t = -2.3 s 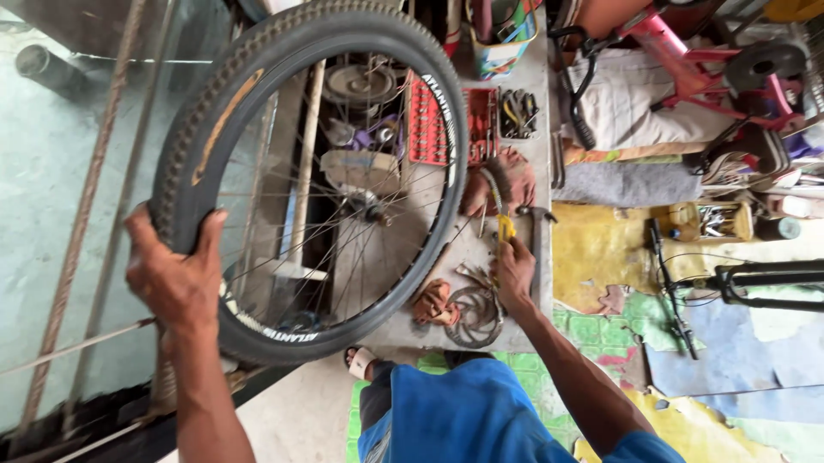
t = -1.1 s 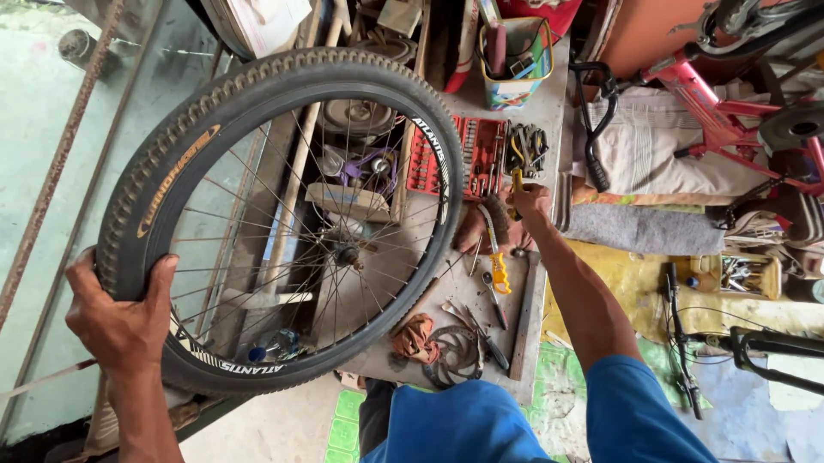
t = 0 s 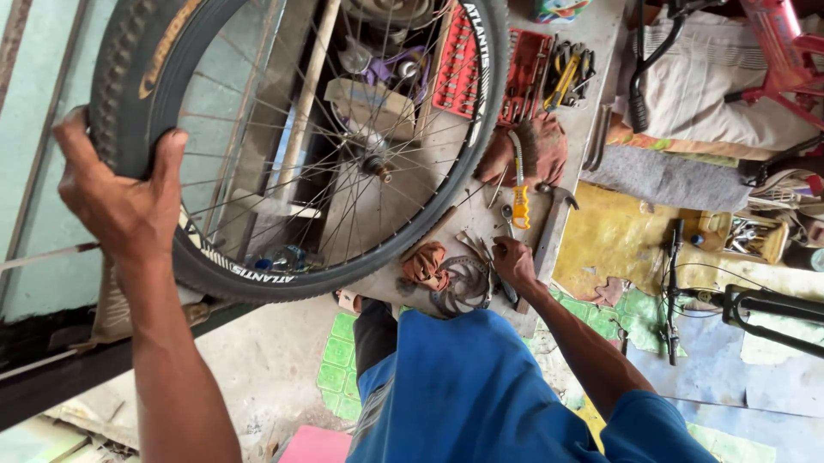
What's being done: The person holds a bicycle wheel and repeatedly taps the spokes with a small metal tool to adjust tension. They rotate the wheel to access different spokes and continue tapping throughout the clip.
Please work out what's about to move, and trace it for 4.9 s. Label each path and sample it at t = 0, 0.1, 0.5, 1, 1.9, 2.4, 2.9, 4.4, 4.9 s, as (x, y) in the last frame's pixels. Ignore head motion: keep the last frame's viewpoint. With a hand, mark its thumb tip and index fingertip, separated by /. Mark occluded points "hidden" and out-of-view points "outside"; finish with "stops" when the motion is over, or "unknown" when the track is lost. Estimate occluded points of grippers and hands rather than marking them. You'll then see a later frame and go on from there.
bicycle wheel with black tire: (309, 129) (312, 129) (334, 124) (341, 120) (335, 92) (307, 74) (351, 67) stops
thin metal spoke: hidden hidden hidden hidden (563, 234) (609, 369) (635, 425) hidden hidden
black bicycle frame with handlebar: (760, 309) (760, 309) (760, 309) (760, 309) (760, 309) (760, 309) (760, 309) (760, 309) outside
left hand: (180, 156)/(106, 125) (184, 154)/(110, 124) (187, 138)/(113, 116) (190, 132)/(106, 110) (196, 107)/(111, 72) (198, 87)/(162, 61) (280, 141)/(217, 110) (554, 300)/(530, 279) (562, 315)/(535, 300)
right hand: (492, 235)/(490, 226) (486, 239)/(485, 230) (488, 192)/(491, 178) (480, 185)/(483, 202) (554, 241)/(549, 237) (596, 372)/(593, 364) (624, 429)/(617, 420) (688, 380)/(689, 385) outside

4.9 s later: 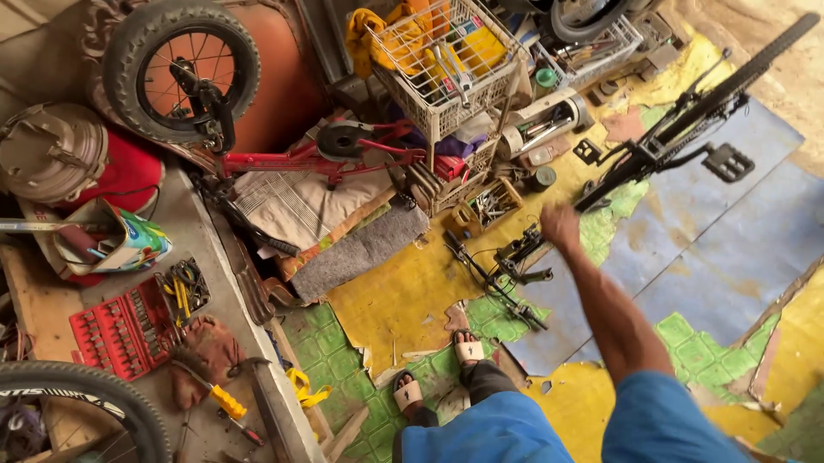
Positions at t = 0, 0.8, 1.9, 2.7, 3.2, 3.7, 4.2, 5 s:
bicycle wheel with black tire: (58, 424) (58, 424) (58, 424) (58, 424) (82, 451) outside outside outside
small orange rag: outside outside outside outside outside (136, 437) (139, 440) (138, 444)
black bicycle frame with handlebar: (624, 174) (612, 179) (461, 294) stops
left hand: (361, 427)/(345, 428) (408, 420)/(397, 422) outside outside outside outside outside outside
right hand: (533, 207)/(545, 202) (461, 300)/(463, 301) outside outside outside (142, 440)/(113, 448) (137, 436)/(126, 432) (117, 451)/(124, 435)

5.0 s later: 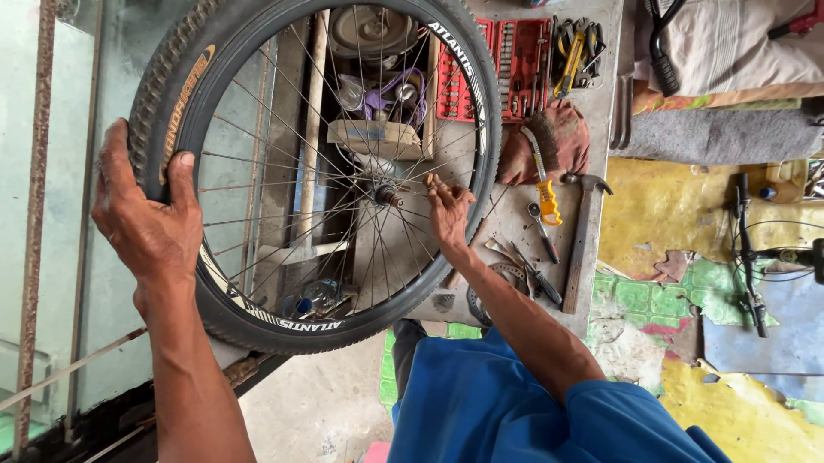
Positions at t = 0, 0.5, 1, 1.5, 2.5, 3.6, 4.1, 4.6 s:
small orange rag: (436, 186) (453, 180) (423, 177) (432, 174) (416, 177) (433, 187) (408, 219) (396, 220)
right hand: (427, 180)/(428, 170) (455, 184)/(454, 175) (415, 176)/(421, 177) (418, 174)/(426, 173) (398, 174)/(403, 176) (431, 190)/(428, 181) (398, 211)/(407, 216) (390, 224)/(394, 223)

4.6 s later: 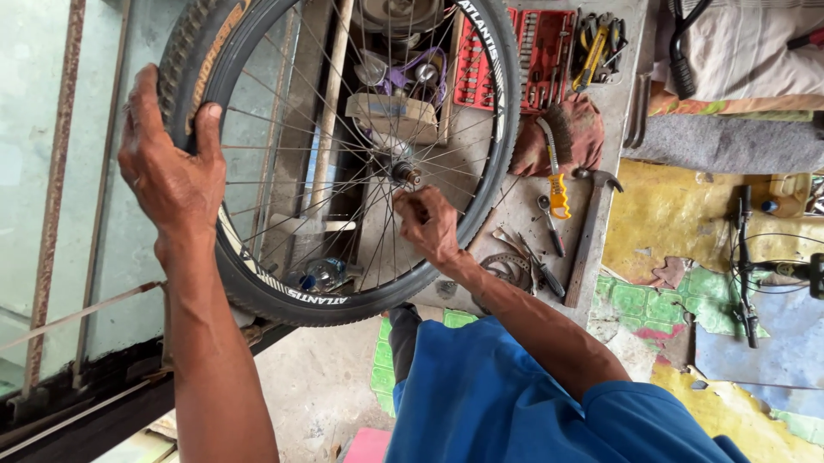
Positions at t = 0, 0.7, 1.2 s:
small orange rag: (407, 202) (356, 230) (362, 241)
right hand: (400, 205)/(404, 204) (353, 234)/(349, 225) (357, 253)/(350, 239)

